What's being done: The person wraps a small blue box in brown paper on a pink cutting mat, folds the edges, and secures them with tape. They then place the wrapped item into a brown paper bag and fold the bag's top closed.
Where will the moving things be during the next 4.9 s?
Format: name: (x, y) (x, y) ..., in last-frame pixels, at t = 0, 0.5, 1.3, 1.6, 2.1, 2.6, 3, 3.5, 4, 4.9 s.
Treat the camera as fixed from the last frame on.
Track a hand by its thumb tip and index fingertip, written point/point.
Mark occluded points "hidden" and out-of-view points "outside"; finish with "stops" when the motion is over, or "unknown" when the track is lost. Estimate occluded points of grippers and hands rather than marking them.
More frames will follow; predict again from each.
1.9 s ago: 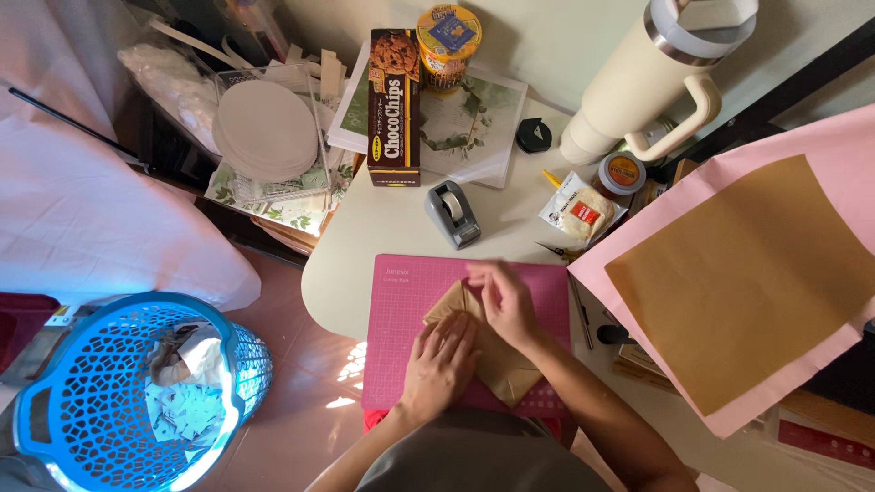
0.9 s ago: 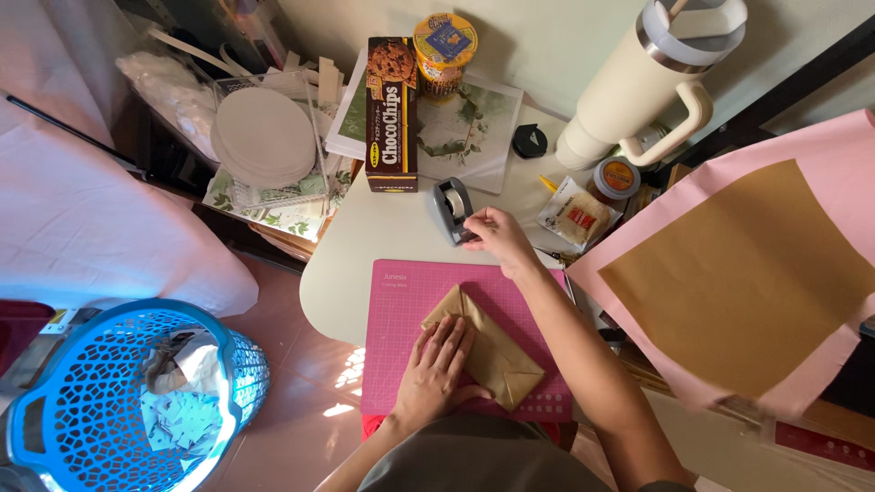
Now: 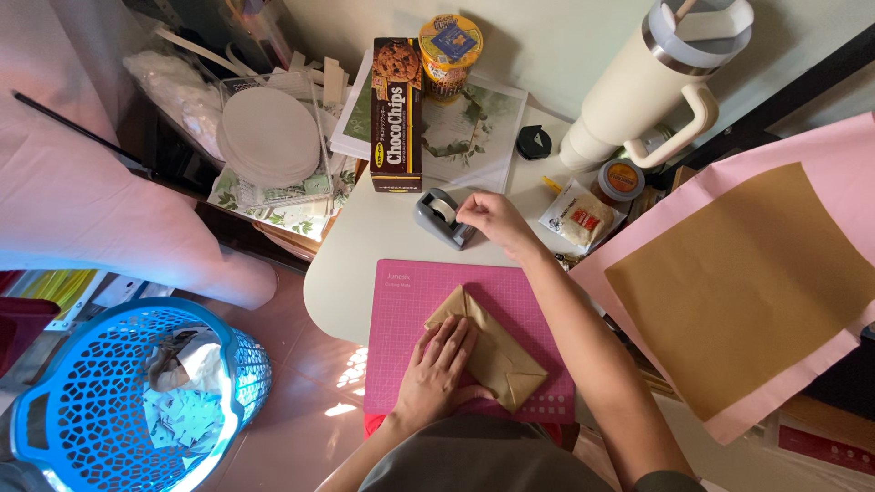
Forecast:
small box wrapped in brown paper: (487, 348) (486, 349) (486, 350) (488, 352) (487, 352) (485, 348) (487, 357) (487, 368) (476, 310) (465, 316)
brown wrapping paper sheet: (738, 288) (738, 288) (738, 288) (738, 288) (738, 288) (738, 288) (738, 288) (738, 288) (738, 288) (672, 283)
left hand: (493, 394)/(470, 326) (492, 396)/(470, 326) (491, 394)/(472, 329) (489, 393)/(465, 341) (488, 391)/(467, 333) (449, 341)/(444, 316) (455, 334)/(447, 306) (458, 337)/(446, 318) (436, 312)/(420, 289) (422, 314)/(414, 289)
right hand: (458, 217)/(462, 221) (479, 230)/(486, 233) (474, 297)/(473, 299) (467, 320)/(453, 309) (471, 305)/(459, 293) (480, 346)/(495, 312) (475, 357)/(491, 311) (475, 374)/(486, 329) (574, 296)/(587, 277) (696, 318)/(701, 322)

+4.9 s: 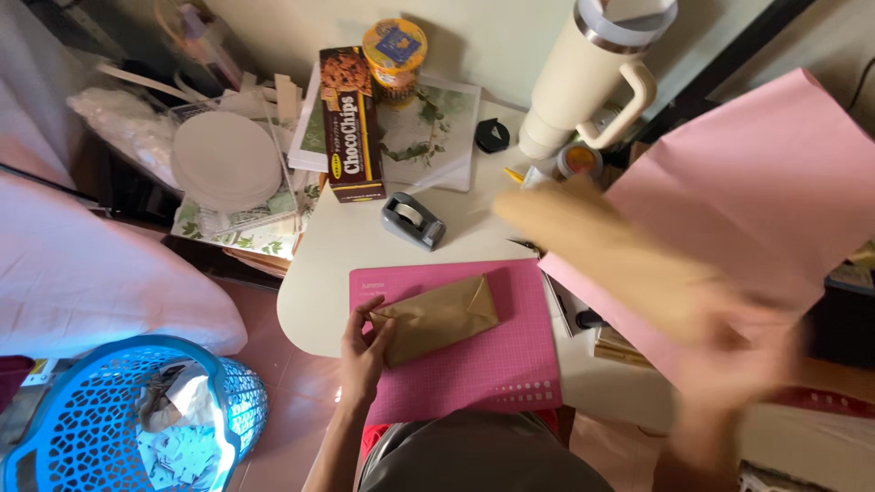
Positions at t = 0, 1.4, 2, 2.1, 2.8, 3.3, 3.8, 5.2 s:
small box wrapped in brown paper: (435, 318) (410, 305) (437, 305) (449, 313) (461, 321) (447, 313) (443, 307) (453, 313)
brown wrapping paper sheet: (622, 260) (612, 242) (450, 268) (453, 269) (451, 281) (446, 279) (443, 279) (449, 286)
spare brown paper sheets: (643, 267) (719, 241) stops
left hand: (391, 322)/(381, 298) (363, 319)/(349, 297) (392, 315)/(381, 294) (407, 318)/(399, 297) (424, 329)/(396, 298) (421, 338)/(411, 327) (412, 335)/(400, 335) (449, 364)/(458, 328)
right hand: (641, 292)/(645, 295) (537, 322)/(535, 325) (433, 397)/(433, 390) (430, 401)/(431, 395) (462, 370)/(464, 363) (451, 334)/(456, 319) (465, 316)/(475, 307) (429, 204)/(433, 195)

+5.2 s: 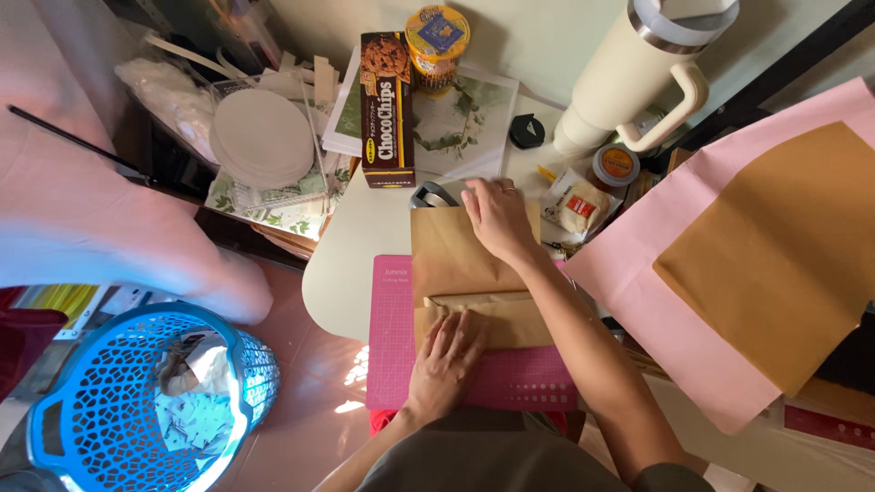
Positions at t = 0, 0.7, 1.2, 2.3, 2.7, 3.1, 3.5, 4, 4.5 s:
small box wrapped in brown paper: (479, 303) (478, 300) (478, 299) (478, 299) (478, 300) (461, 302) (454, 301) (456, 300) (471, 302)
right hand: (463, 192)/(468, 183) (454, 211)/(461, 210) (456, 214)/(457, 217) (468, 228)/(471, 228) (474, 204)/(485, 199) (482, 296)/(468, 291) (469, 302)/(465, 287) (478, 301)/(486, 266) (465, 239)/(477, 226)

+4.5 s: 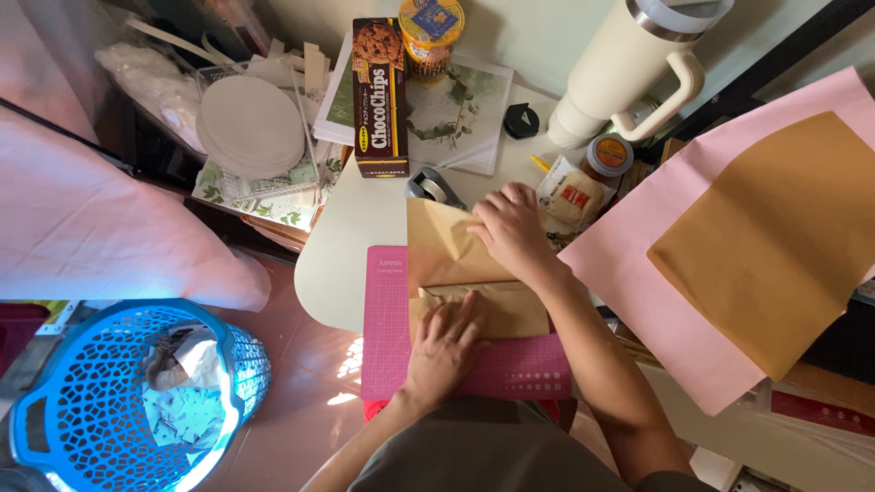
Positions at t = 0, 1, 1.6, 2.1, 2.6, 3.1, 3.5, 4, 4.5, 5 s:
brown wrapping paper sheet: (473, 271) (484, 323) (482, 301) (485, 294) (486, 294) (484, 297) (484, 312) stops
left hand: (482, 342)/(478, 313) (425, 348)/(441, 328) (430, 302)/(420, 290) (432, 292)/(422, 282) (436, 297)/(430, 286) (433, 297)/(432, 285) (427, 298)/(431, 290) (416, 310)/(437, 291) (412, 311)/(439, 288) (411, 320)/(439, 293)
right hand: (468, 229)/(480, 216) (546, 340)/(537, 327) (530, 290)/(535, 281) (527, 285)/(544, 275) (526, 282)/(542, 268) (528, 288)/(535, 277) (542, 295)/(536, 289) (535, 308)/(535, 289) (554, 298)/(533, 285) (547, 307)/(530, 290)

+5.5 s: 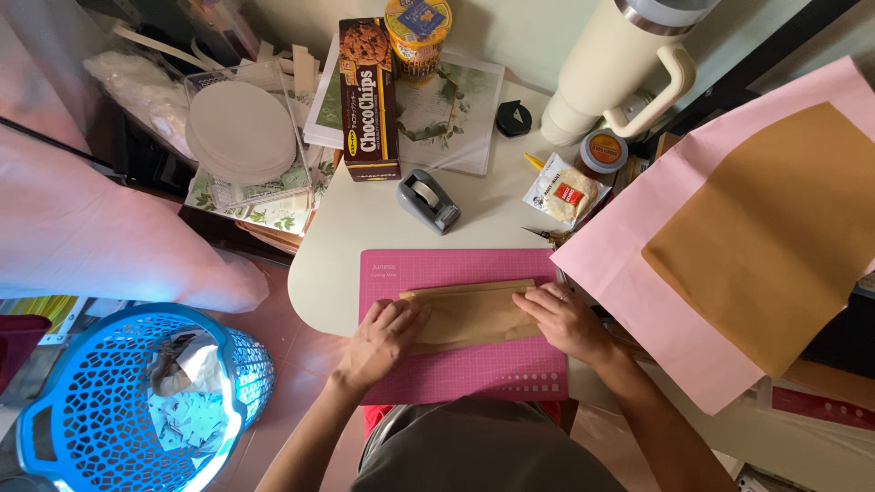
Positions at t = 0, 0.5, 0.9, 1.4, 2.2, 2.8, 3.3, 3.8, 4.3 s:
left hand: (406, 331)/(429, 305) (411, 320)/(418, 301) (405, 316)/(418, 302) (402, 317)/(420, 300) (401, 330)/(425, 304) (399, 331)/(414, 309) (416, 319)/(408, 310) (414, 312)/(421, 301) (429, 334)/(441, 299)

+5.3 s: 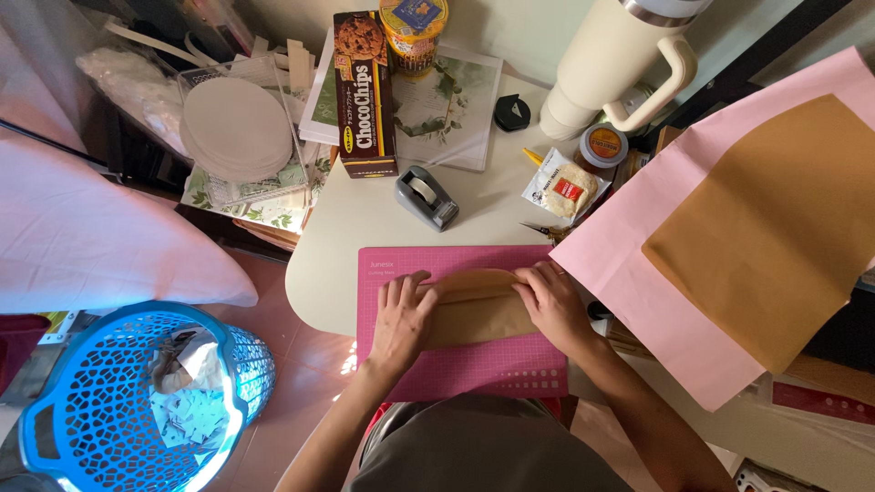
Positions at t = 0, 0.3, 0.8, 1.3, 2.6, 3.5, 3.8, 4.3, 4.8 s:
left hand: (420, 309)/(434, 290) (426, 319)/(442, 295) (420, 322)/(439, 293) (425, 318)/(440, 295) (427, 319)/(442, 300) (460, 342)/(448, 301) stops
right hand: (518, 285)/(521, 276) (519, 287)/(521, 266) (522, 300)/(515, 288) (518, 301)/(516, 290) (520, 305)/(514, 295) (529, 321)/(525, 296) (474, 265)/(474, 238) (438, 201)/(441, 210) (423, 216)/(440, 207)

